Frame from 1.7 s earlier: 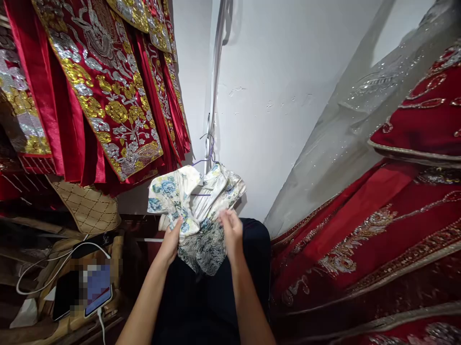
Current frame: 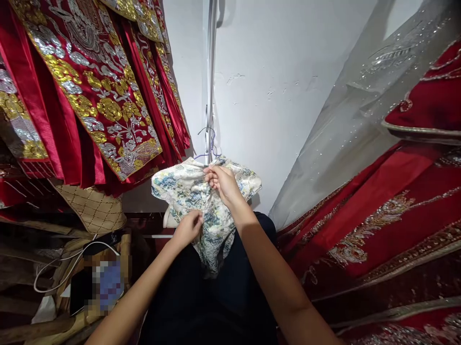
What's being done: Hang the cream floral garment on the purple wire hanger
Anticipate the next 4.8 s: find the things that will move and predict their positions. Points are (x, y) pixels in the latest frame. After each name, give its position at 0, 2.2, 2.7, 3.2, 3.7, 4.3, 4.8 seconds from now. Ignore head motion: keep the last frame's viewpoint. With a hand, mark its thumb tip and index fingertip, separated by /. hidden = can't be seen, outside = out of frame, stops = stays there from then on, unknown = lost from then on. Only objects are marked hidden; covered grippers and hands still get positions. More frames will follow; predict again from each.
cream floral garment: (207, 206) (208, 223) (212, 235) (223, 254) (194, 239) (207, 222) (220, 210)
purple wire hanger: (205, 156) (205, 156) (205, 156) (205, 156) (205, 156) (228, 167) (214, 159)
left hand: (203, 217)/(204, 217) (177, 214)/(176, 214) (252, 287)/(262, 290) (200, 241)/(185, 250) (176, 231)/(166, 238) (184, 174)/(190, 165) (178, 165)/(177, 162)
right hand: (209, 165)/(205, 171) (201, 256)/(199, 266) (222, 240)/(218, 217) (231, 236)/(226, 234) (217, 191)/(214, 191) (232, 198)/(224, 192) (257, 177)/(255, 181)

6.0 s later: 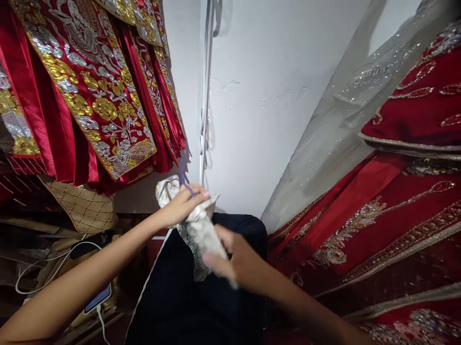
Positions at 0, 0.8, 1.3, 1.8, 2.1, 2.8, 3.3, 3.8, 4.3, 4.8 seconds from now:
cream floral garment: (198, 230) (199, 209) (208, 209) (198, 205) (200, 205) (199, 207) (200, 205) (201, 206) (203, 205) (207, 205)
purple wire hanger: (185, 174) (188, 160) (201, 169) (193, 167) (197, 168) stops
left hand: (204, 195)/(209, 201) (168, 177)/(171, 173) (209, 219)/(206, 223) (210, 227)/(209, 235) (209, 231)/(209, 241) (210, 232)/(216, 231) (206, 231)/(201, 221) (203, 231)/(202, 235) (200, 231)/(198, 237) (198, 172)/(196, 175)
right hand: (213, 251)/(212, 247) (221, 161)/(229, 172) (244, 173)/(241, 177) (205, 171)/(199, 166) (217, 228)/(213, 231) (209, 234)/(209, 238) (205, 234)/(206, 238) (202, 235)/(204, 239) (202, 237)/(205, 241) (207, 240)/(210, 244)

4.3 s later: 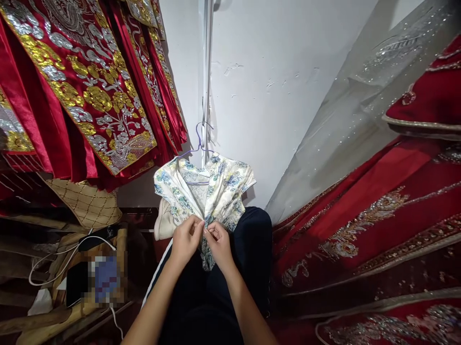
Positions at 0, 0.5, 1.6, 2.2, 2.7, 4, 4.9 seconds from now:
cream floral garment: (206, 199) (210, 199) (205, 208) (214, 206) (222, 208) (200, 262) (197, 213)
left hand: (204, 226)/(202, 231) (200, 165)/(198, 169) (206, 175)/(200, 181) (214, 195)/(209, 199) (182, 165)/(180, 159) (255, 323)/(256, 325) (171, 220)/(170, 224)
right hand: (205, 231)/(209, 235) (210, 234)/(214, 238) (205, 168)/(203, 170) (225, 147)/(224, 151) (289, 192)/(283, 199) (208, 231)/(203, 235) (219, 171)/(216, 165)

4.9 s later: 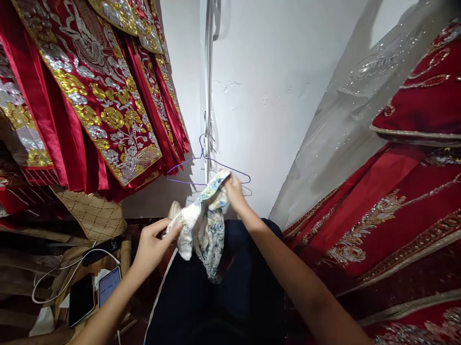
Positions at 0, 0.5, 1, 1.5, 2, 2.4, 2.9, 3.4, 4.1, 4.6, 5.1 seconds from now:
cream floral garment: (204, 220) (214, 240) (221, 234) (206, 229) (209, 226) (214, 214) (215, 209) (215, 204) (170, 271) (214, 208) (207, 214)
purple wire hanger: (207, 170) (207, 170) (207, 170) (207, 170) (224, 171) (215, 162) (212, 160) (208, 157) (170, 204) (223, 165) (208, 162)
left hand: (180, 227)/(179, 232) (203, 229)/(200, 222) (190, 239)/(196, 235) (160, 188)/(163, 190) (188, 171)/(185, 180) (183, 173)/(181, 182) unknown
right hand: (223, 178)/(220, 173) (224, 196)/(225, 199) (243, 194)/(240, 194) (233, 204)/(235, 205) (237, 199)/(229, 196) (259, 169)/(256, 164) unknown

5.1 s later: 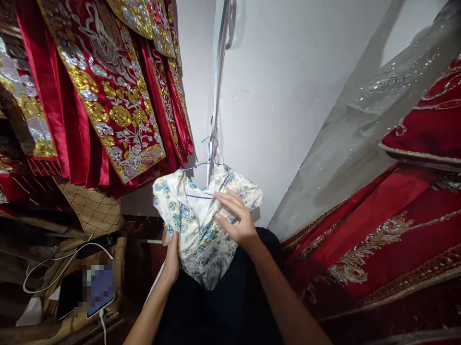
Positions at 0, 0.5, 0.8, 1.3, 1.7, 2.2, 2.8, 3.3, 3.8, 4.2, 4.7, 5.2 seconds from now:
cream floral garment: (204, 218) (201, 216) (201, 215) (204, 217) (207, 218) (203, 217) (206, 218) (205, 217) (207, 217) (205, 210) (213, 224) (223, 258)
left hand: (180, 233)/(184, 226) (200, 247)/(199, 235) (198, 253)/(191, 242) (199, 252)/(196, 256) (199, 191)/(201, 184) (205, 172)/(207, 173) (211, 182)/(213, 184) (212, 173)/(214, 175) (158, 185)/(162, 187) (154, 172)/(158, 174) (202, 221)/(199, 224) (232, 238)/(237, 240)
right hand: (218, 216)/(215, 199) (211, 236)/(211, 251) (214, 246)/(212, 259) (217, 185)/(218, 188) (212, 182)/(208, 191) (214, 201)/(212, 209) (216, 181)/(213, 187) (213, 195)/(215, 206) (206, 237)/(206, 247) (189, 212)/(186, 219) (218, 249)/(221, 260) (233, 221)/(218, 230)

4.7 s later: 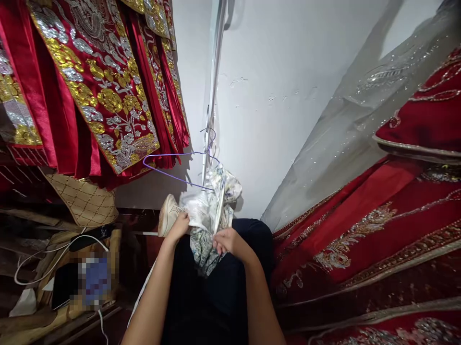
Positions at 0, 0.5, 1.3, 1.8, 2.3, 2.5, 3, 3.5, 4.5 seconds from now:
cream floral garment: (209, 216) (218, 247) (191, 225) (202, 224) (203, 222) (208, 217) (216, 209) (211, 208) (219, 201)
purple wire hanger: (184, 167) (184, 167) (184, 167) (184, 167) (223, 171) (217, 167) (213, 160) (208, 157) (217, 146)
left hand: (198, 213)/(195, 216) (227, 228)/(233, 229) (172, 214)/(163, 218) (169, 197)/(162, 201) (177, 172)/(181, 166) (184, 170)/(187, 169) (174, 163)/(171, 164) (177, 168)/(175, 174) (191, 152)/(191, 155)
right hand: (214, 239)/(216, 249) (229, 212)/(213, 221) (218, 181)/(214, 177) (236, 200)/(235, 200) (232, 199)/(225, 201) (248, 188)/(254, 165) (261, 181)/(256, 185) (264, 173)/(241, 176) (284, 155)/(259, 157)

